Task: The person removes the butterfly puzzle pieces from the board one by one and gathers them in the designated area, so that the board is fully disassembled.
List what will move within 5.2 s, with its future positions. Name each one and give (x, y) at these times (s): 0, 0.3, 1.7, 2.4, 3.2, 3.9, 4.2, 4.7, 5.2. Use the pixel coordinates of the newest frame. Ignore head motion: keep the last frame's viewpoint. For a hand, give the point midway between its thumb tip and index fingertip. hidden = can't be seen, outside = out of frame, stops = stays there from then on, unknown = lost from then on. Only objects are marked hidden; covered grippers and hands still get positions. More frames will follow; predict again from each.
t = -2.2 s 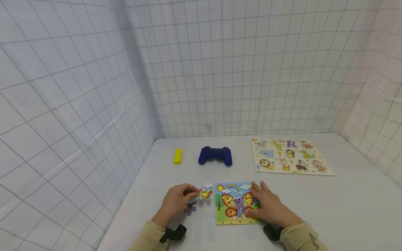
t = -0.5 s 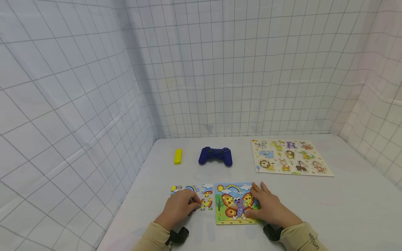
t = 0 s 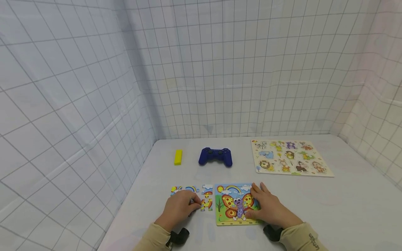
green corner puzzle piece: (223, 215) (223, 215) (227, 213) (227, 212) (228, 210) (226, 200) (226, 200) (199, 209) (168, 227)
left hand: (195, 206) (211, 212) (221, 213) (220, 212) (220, 211) (217, 204) (217, 201) (191, 204) (161, 222)
right hand: (240, 201) (240, 201) (229, 214) stops

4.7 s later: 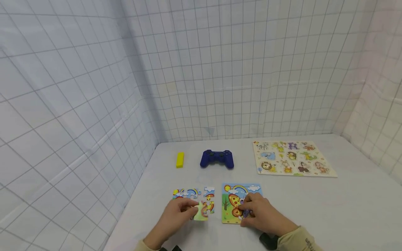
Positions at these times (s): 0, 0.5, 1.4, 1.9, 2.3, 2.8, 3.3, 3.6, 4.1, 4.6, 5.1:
green corner puzzle piece: (201, 212) (170, 230) stops
left hand: (192, 207) (163, 225) (166, 225) (166, 225) (203, 210) (230, 215) stops
right hand: (231, 216) (230, 216) (230, 216) (230, 216) (228, 219) (230, 220) (237, 211) (239, 219) (238, 218) stops

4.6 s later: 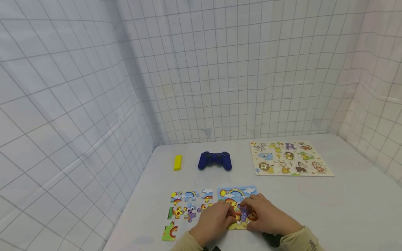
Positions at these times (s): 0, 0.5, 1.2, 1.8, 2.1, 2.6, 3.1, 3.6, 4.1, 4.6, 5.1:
purple butterfly body puzzle piece: (241, 219) (241, 219) (241, 219) (242, 218) (242, 217) (242, 217) (213, 216) (190, 229) stops
left hand: (229, 218) (229, 218) (229, 218) (228, 216) (230, 216) (229, 216) (199, 213) (177, 223) (178, 224) (179, 227) (180, 230)

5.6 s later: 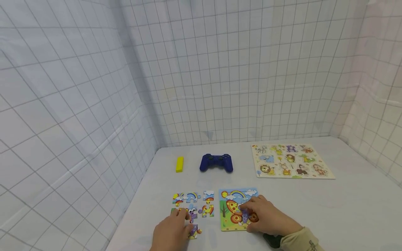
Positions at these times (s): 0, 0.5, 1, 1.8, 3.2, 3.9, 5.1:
orange wing corner puzzle piece: (253, 218) (253, 218) (253, 220) (253, 222) (254, 217) (213, 217) (209, 230)
left hand: (187, 223) (238, 215) (241, 216) (241, 212) (244, 212) (203, 211) (200, 225)
right hand: (236, 220) (236, 218) (239, 201) (245, 196) stops

